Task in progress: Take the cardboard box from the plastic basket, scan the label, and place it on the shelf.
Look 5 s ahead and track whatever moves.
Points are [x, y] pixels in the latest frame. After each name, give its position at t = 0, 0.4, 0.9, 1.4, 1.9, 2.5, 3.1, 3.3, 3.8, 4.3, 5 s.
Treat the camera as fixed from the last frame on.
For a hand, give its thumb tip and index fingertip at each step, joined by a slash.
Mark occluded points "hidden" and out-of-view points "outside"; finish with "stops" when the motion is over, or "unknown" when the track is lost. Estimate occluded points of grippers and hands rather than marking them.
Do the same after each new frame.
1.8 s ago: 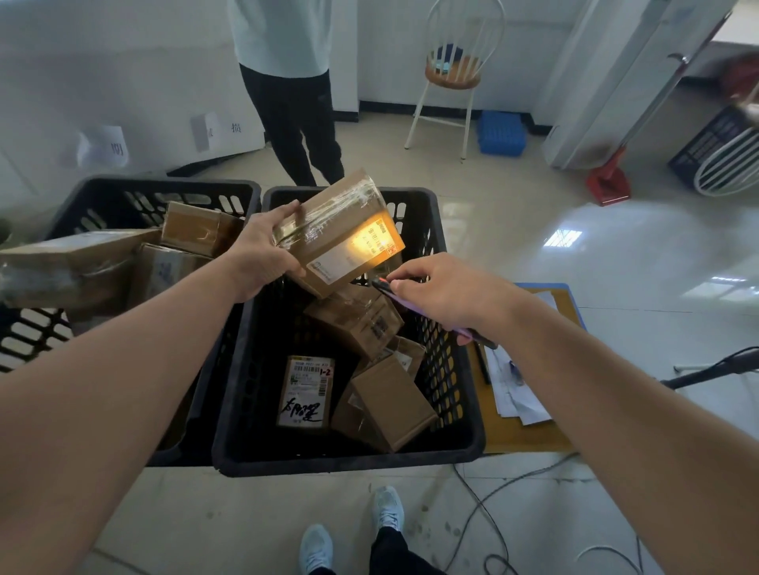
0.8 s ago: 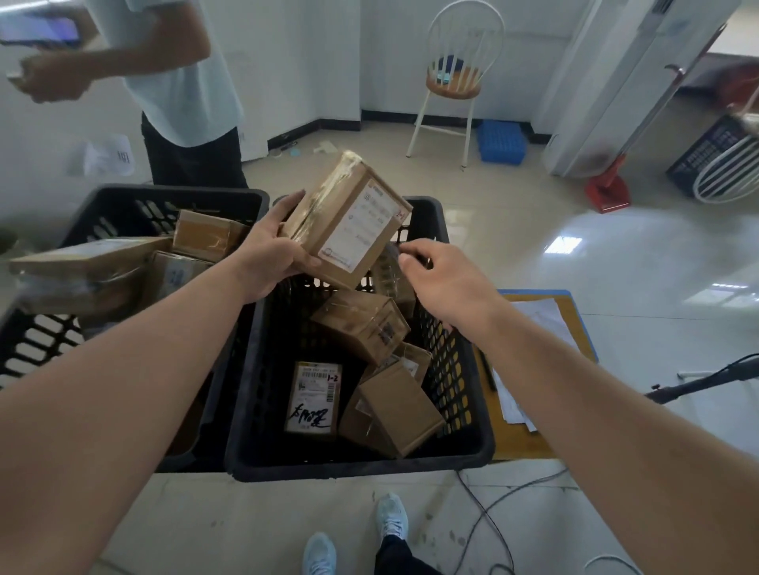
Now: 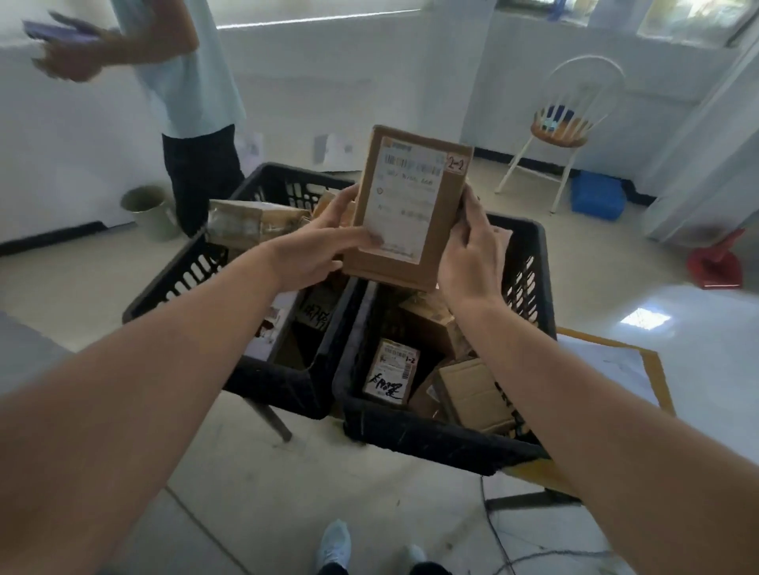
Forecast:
cardboard box with white label and red-marked sticker: [407, 207] [291, 254] hidden hidden hidden hidden hidden hidden hidden hidden hidden
left hand: [385, 250]/[381, 193] [287, 286]/[253, 243] unknown
right hand: [465, 214]/[458, 176] [360, 229]/[336, 187] outside unknown

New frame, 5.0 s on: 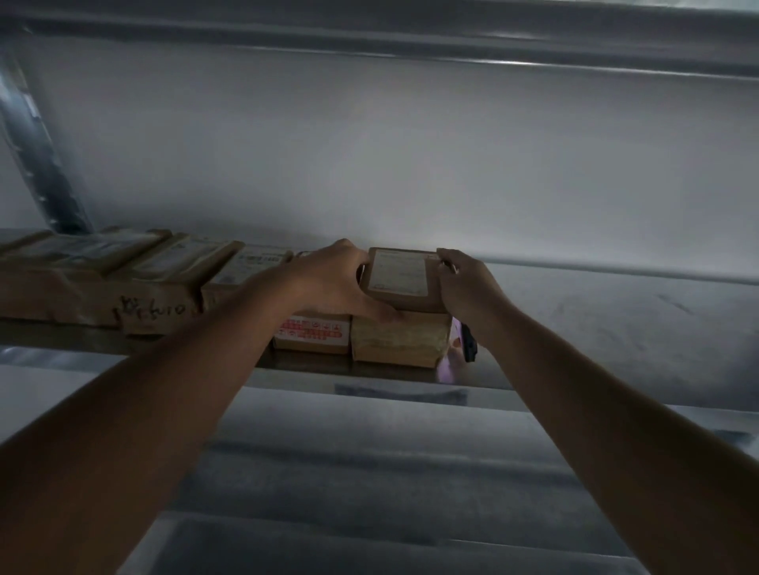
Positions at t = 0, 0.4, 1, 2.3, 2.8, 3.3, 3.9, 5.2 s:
black phone-style handheld scanner: [465, 330] [472, 297] [630, 338] hidden hidden hidden hidden hidden
left hand: [405, 318]/[394, 287] [412, 302]/[394, 264] [568, 328]/[529, 295] unknown
right hand: [449, 267]/[440, 248] [460, 244]/[457, 219] [637, 339]/[615, 305] unknown

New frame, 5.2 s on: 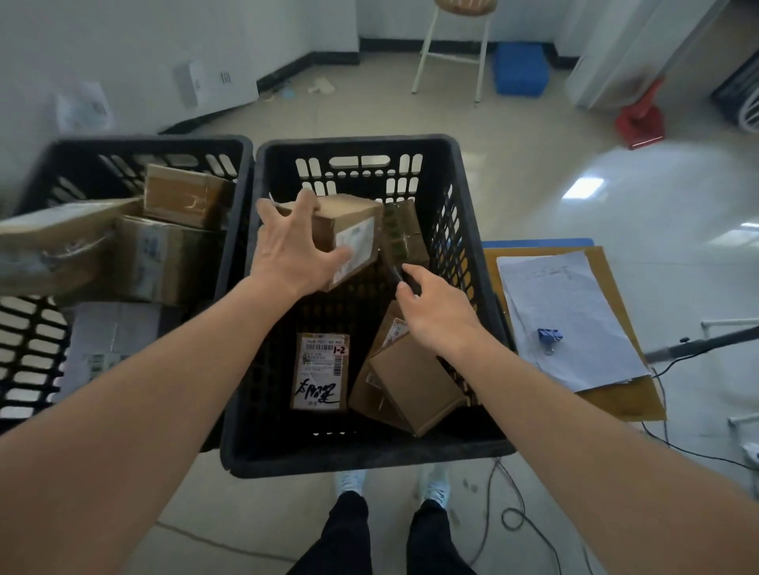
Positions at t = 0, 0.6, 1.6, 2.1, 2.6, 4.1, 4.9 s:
long cardboard box with white label across its seam: [336, 239] [333, 204] [306, 121] outside outside hidden hidden
black phone-style handheld scanner: [408, 281] [390, 229] [405, 200] [371, 82] hidden hidden hidden
left hand: [349, 250]/[319, 209] [315, 190]/[264, 143] [276, 88]/[251, 32] [207, 80]/outside [165, 136]/outside unknown
right hand: [403, 277]/[405, 258] [385, 231]/[378, 197] [399, 200]/[374, 172] [374, 79]/[366, 18] [296, 20]/outside unknown

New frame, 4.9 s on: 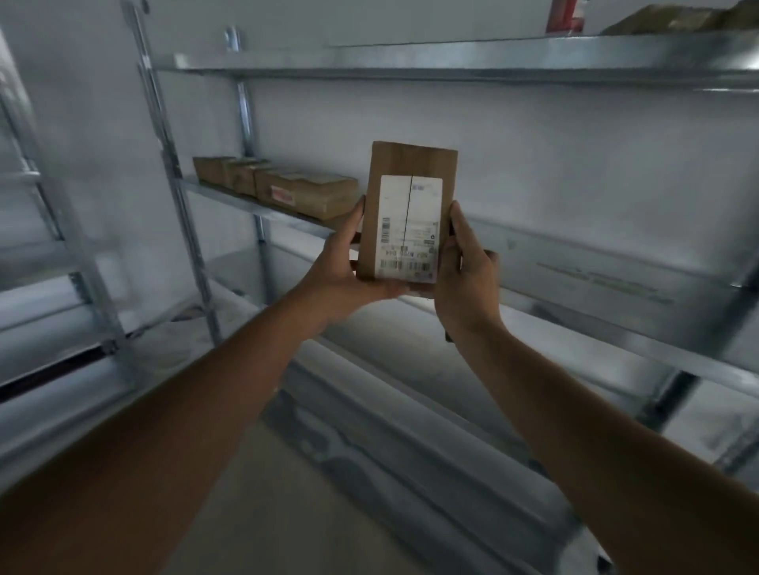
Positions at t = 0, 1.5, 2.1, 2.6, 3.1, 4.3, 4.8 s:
long cardboard box with white label across its seam: [408, 216] [347, 178] [341, 192] [336, 191] [338, 191] hidden hidden
black phone-style handheld scanner: [451, 320] [378, 225] [379, 227] [379, 214] [406, 216] hidden hidden
left hand: [409, 287]/[373, 199] [337, 198]/[347, 175] [335, 202]/[342, 191] [350, 191]/[358, 186] [387, 209]/[405, 207] outside unknown
right hand: [453, 236]/[459, 203] [376, 180]/[377, 172] [371, 193]/[374, 196] [375, 186]/[390, 180] [399, 212]/[415, 208] unknown

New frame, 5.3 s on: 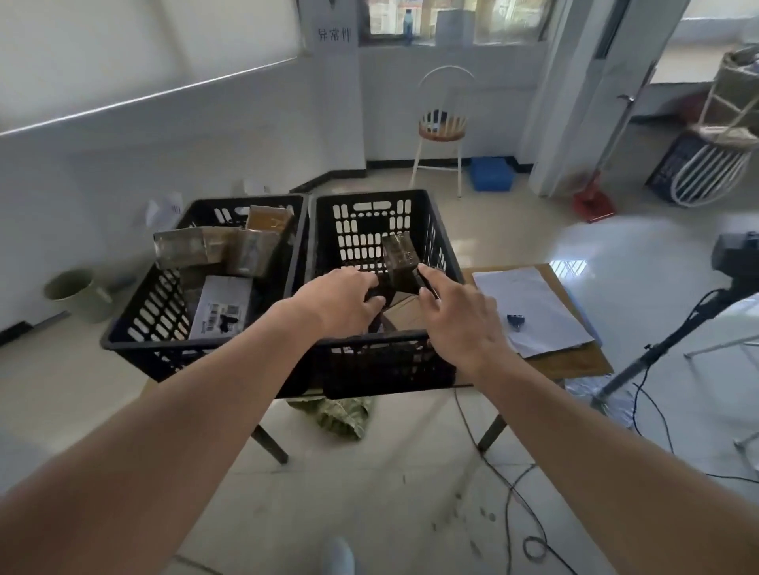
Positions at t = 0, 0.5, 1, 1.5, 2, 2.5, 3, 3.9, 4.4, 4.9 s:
small taped cardboard box: [401, 261] [401, 261] [401, 261] [401, 251] [397, 251] [386, 226] [382, 199] [353, 177] [333, 151] [325, 144]
black phone-style handheld scanner: [425, 281] [412, 216] [429, 186] [438, 190] [431, 183] [427, 170] [419, 174] [393, 166] [374, 176] [376, 188]
left hand: [385, 296]/[376, 285] [385, 242]/[385, 234] [406, 232]/[412, 222] [418, 258]/[416, 249] [406, 256]/[375, 221] [373, 242]/[376, 205] [364, 215]/[366, 167] [356, 189]/[323, 156] [334, 175]/[312, 136] [326, 170]/[306, 128]
right hand: [421, 285]/[425, 258] [410, 217]/[414, 199] [425, 190]/[426, 175] [433, 194]/[434, 180] [427, 188]/[427, 174] [421, 175]/[421, 160] [411, 187]/[406, 164] [392, 168]/[392, 142] [372, 175]/[364, 166] [373, 186]/[363, 182]

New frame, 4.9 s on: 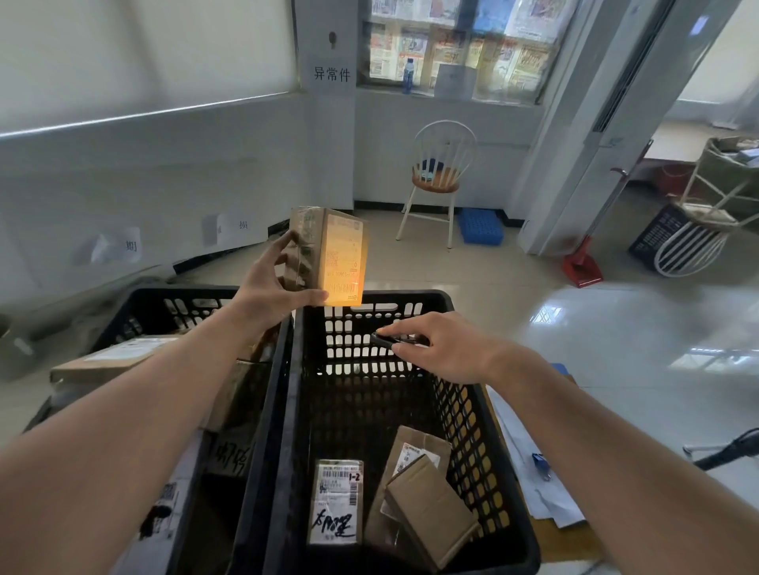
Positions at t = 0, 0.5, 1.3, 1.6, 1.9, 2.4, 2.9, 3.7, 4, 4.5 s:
small taped cardboard box: [326, 256] [335, 257] [356, 257] [362, 251] [292, 294] hidden hidden hidden hidden hidden
black phone-style handheld scanner: [397, 340] [393, 333] [419, 275] [414, 237] [368, 281] hidden hidden hidden hidden hidden
left hand: [326, 300]/[300, 234] [331, 300]/[312, 234] [342, 299]/[328, 211] [345, 305]/[312, 201] [286, 381]/[186, 249] unknown
right hand: [394, 341]/[378, 325] [391, 333]/[374, 318] [419, 275]/[410, 243] [418, 245]/[403, 214] [345, 272]/[324, 231] unknown

